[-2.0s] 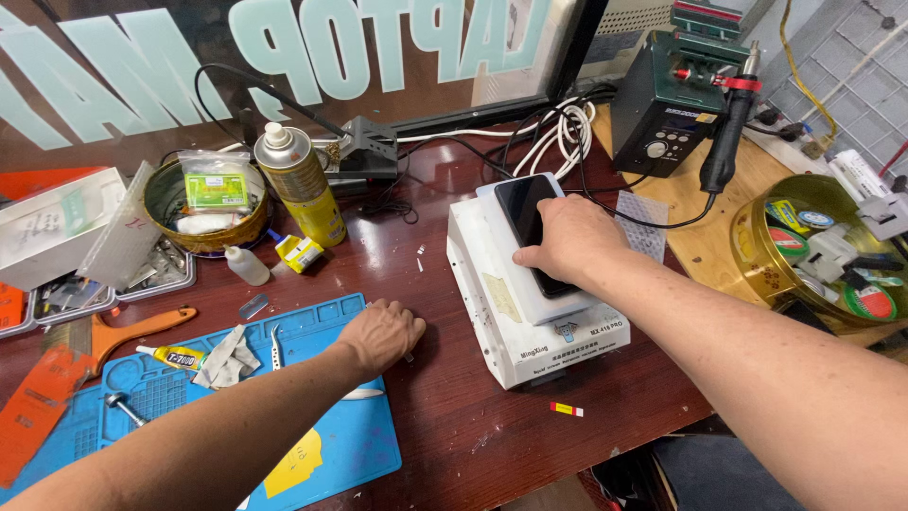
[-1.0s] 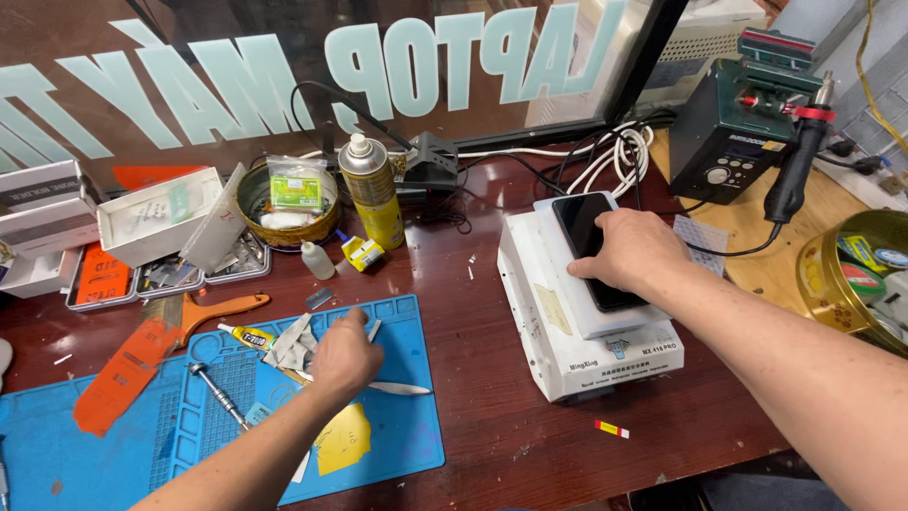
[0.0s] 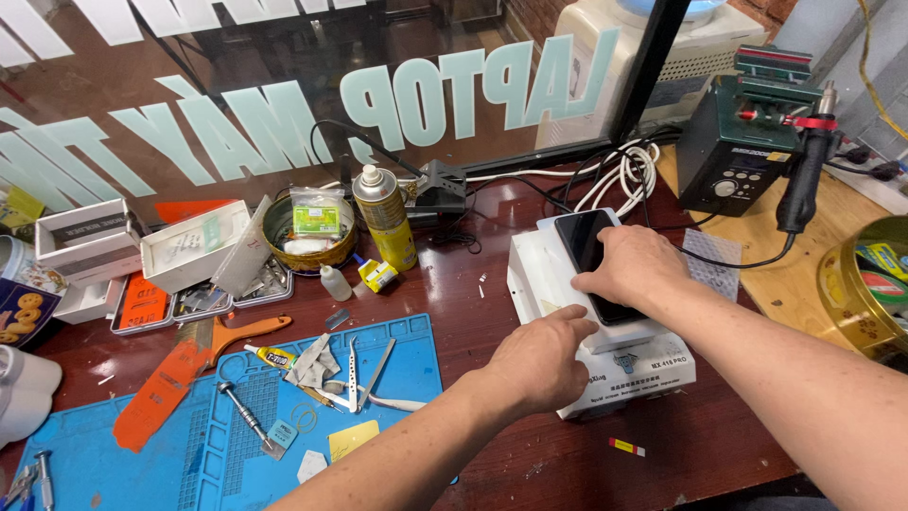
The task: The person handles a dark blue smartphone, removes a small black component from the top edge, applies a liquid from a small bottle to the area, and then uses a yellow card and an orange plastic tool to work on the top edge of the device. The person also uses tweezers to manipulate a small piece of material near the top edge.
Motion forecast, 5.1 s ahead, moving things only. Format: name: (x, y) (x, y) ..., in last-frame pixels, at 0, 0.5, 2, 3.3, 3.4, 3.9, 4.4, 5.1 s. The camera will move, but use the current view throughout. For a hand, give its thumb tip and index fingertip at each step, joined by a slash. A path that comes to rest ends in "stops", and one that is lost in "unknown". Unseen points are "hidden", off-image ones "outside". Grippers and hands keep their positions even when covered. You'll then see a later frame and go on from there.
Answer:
dark blue smartphone: (600, 264) (688, 222) (636, 250) (593, 259) (593, 258) (592, 256) stops
left hand: (566, 371)/(589, 327) (617, 298)/(590, 264) (610, 257)/(590, 232) (605, 370)/(597, 318) (604, 377)/(595, 326) (588, 388)/(599, 308) (586, 389)/(597, 310) (581, 377)/(597, 310)
right hand: (581, 290)/(604, 251) (721, 208)/(665, 217) (715, 225)/(630, 233) (566, 288)/(618, 247) (573, 293)/(615, 249) (579, 291)/(616, 272) (576, 291)/(614, 276) (577, 291)/(612, 280)

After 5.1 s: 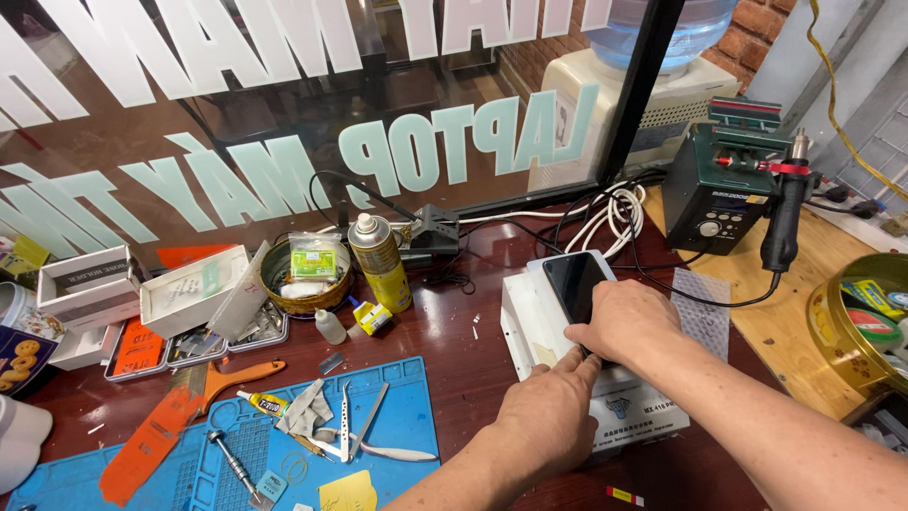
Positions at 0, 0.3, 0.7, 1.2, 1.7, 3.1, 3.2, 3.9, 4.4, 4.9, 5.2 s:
dark blue smartphone: (580, 295) (579, 297) (581, 298) (583, 298) (580, 299) (582, 305) (581, 305) (586, 299) (597, 306) stops
small black razor blade: (331, 363) (331, 363) (331, 363) (331, 363) (331, 363) (331, 363) (331, 363) (331, 363) (338, 361) (340, 360) (376, 347)
left hand: (577, 424)/(590, 354) (577, 420)/(589, 354) (578, 417)/(589, 358) (591, 426)/(568, 360) (585, 438)/(575, 361) (565, 430)/(577, 365) (568, 430)/(578, 364) (401, 370)/(400, 375) (342, 370)/(333, 358) (336, 368)/(333, 361) (388, 359)/(383, 354)
right hand: (570, 335)/(604, 323) (569, 335)/(603, 319) (571, 336)/(601, 323) (571, 336)/(600, 321) (574, 335)/(602, 320) (571, 338)/(605, 327) (571, 339)/(606, 324) (558, 332)/(583, 289) (442, 448)/(446, 416) (443, 468)/(454, 438) (455, 409)/(472, 389)

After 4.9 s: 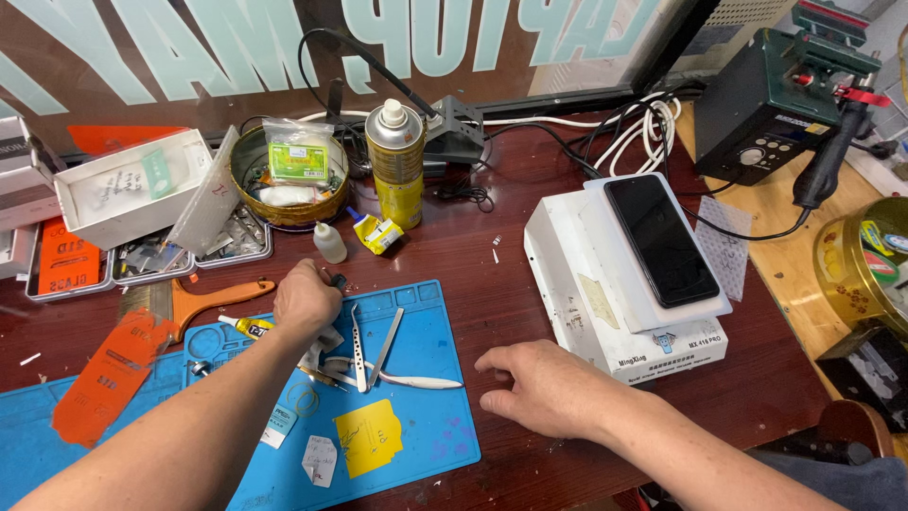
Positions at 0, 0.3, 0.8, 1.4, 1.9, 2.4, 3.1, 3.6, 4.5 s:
small black razor blade: (338, 281) (391, 270) (764, 265) outside (881, 282) (885, 268) stops
left hand: (328, 289)/(324, 281) (396, 282)/(389, 276) (649, 256)/(636, 256) (708, 240)/(647, 199) stops
right hand: (483, 403)/(485, 369) (496, 341)/(507, 319) (677, 246)/(655, 244) (805, 230)/(774, 224) (769, 277)/(739, 270) (764, 260)/(751, 264) (760, 261)/(744, 269) (753, 258)/(741, 265) (753, 258)/(743, 264)

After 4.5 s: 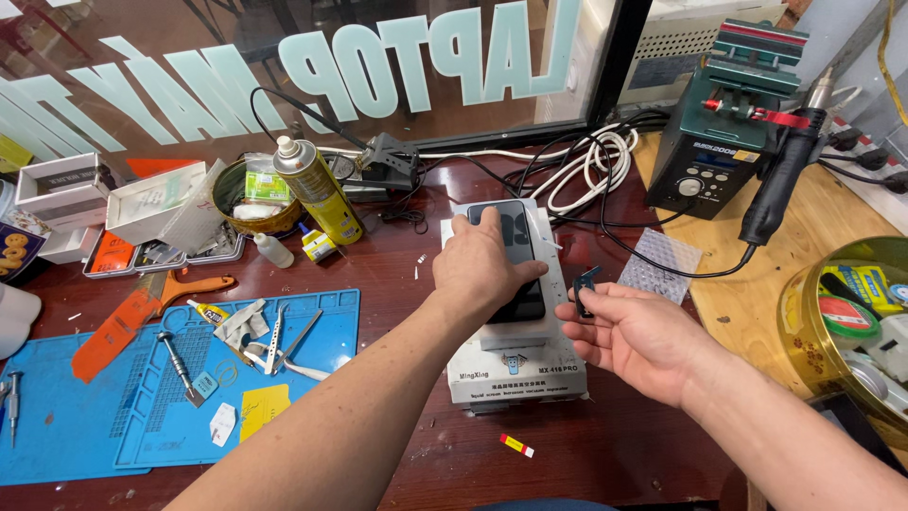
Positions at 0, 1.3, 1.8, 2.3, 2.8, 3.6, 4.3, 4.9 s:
dark blue smartphone: (508, 261) (496, 223) (492, 240) (483, 248) (483, 248) (481, 249) (489, 254) (489, 255)
small black razor blade: (583, 295) (545, 170) (531, 202) (516, 211) stops
left hand: (545, 274)/(493, 228) (480, 208)/(501, 201) (487, 231)/(510, 223) (485, 238)/(503, 229) (491, 238)/(508, 226) (494, 239)/(505, 221) (495, 244)/(508, 227) (488, 246)/(502, 228)
right hand: (587, 292)/(580, 298) (560, 178)/(562, 169) (536, 206)/(543, 199) (525, 214)/(536, 214) (525, 218)/(535, 214) (519, 214)/(531, 211) (524, 220)/(532, 225) (515, 220)/(522, 227)

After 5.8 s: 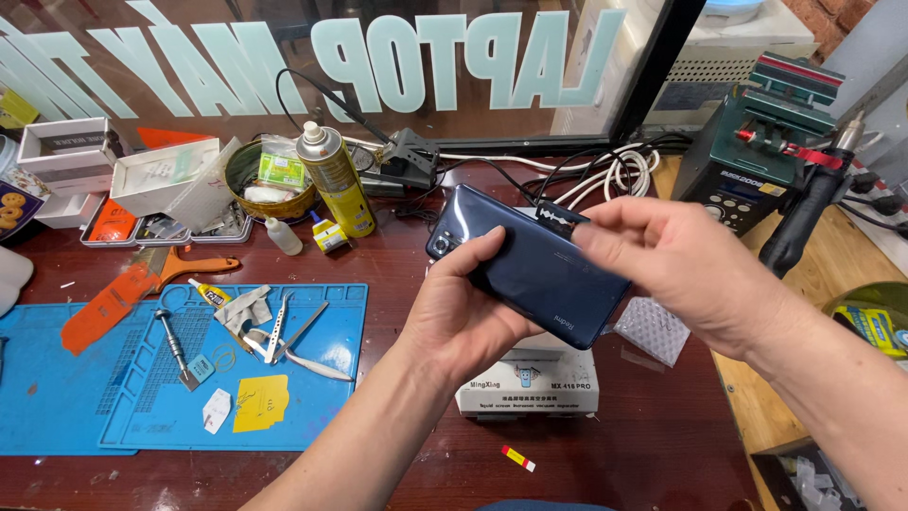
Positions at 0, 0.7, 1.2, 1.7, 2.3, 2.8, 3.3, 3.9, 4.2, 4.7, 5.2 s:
dark blue smartphone: (528, 265) (530, 276) stops
small black razor blade: (560, 219) (537, 243) stops
small translucent dropper bottle: (284, 237) (284, 237) (284, 237) (284, 237) (284, 237) (272, 237) (265, 237) (524, 241) (612, 241) (591, 245) (604, 238)
left hand: (497, 229)/(540, 230) (474, 278)/(476, 294) (480, 280)/(478, 298) (459, 273)/(469, 300) (372, 293)/(384, 309) (267, 226)/(248, 217) (261, 219)/(257, 221) (456, 241)/(453, 243) (524, 305)/(488, 242) (520, 309)/(488, 261) (523, 298)/(484, 240)
right hand: (584, 246)/(569, 242) (572, 257)/(578, 237) (646, 268)/(638, 285) (627, 373)/(568, 398) (597, 390)/(559, 428) (392, 220)/(373, 238) (379, 234)/(371, 248) (539, 248)/(526, 226) (610, 236)/(604, 227) (589, 242)/(584, 235) (609, 226)/(598, 225)

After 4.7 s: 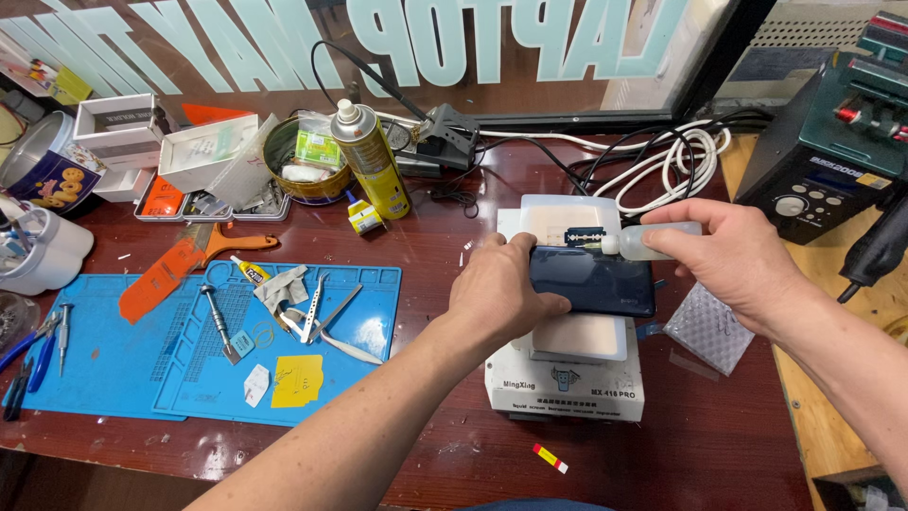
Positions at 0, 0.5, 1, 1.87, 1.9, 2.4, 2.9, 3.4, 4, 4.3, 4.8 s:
small black razor blade: (585, 237) (585, 237) (585, 237) (577, 237) (576, 237) (585, 234) (590, 246) (574, 249) (568, 250) (556, 252) (551, 243)
small translucent dropper bottle: (650, 241) (667, 235) (463, 208) (393, 241) stops
left hand: (564, 310)/(529, 255) (569, 299)/(527, 232) (463, 205)/(457, 205) (512, 260)/(481, 247) (535, 273)/(493, 255) (537, 283)/(508, 245) (544, 283)/(531, 258) (543, 282)/(534, 257) (552, 274)/(532, 260) stops
right hand: (648, 237)/(641, 228) (673, 220)/(659, 217) (583, 222)/(576, 202) (587, 236)/(589, 225) (585, 238)/(589, 228) (590, 243)/(600, 232) (600, 251)/(603, 246) (581, 253)/(581, 248) (579, 255)/(583, 247) (569, 253)/(570, 248) (560, 250)/(569, 243)

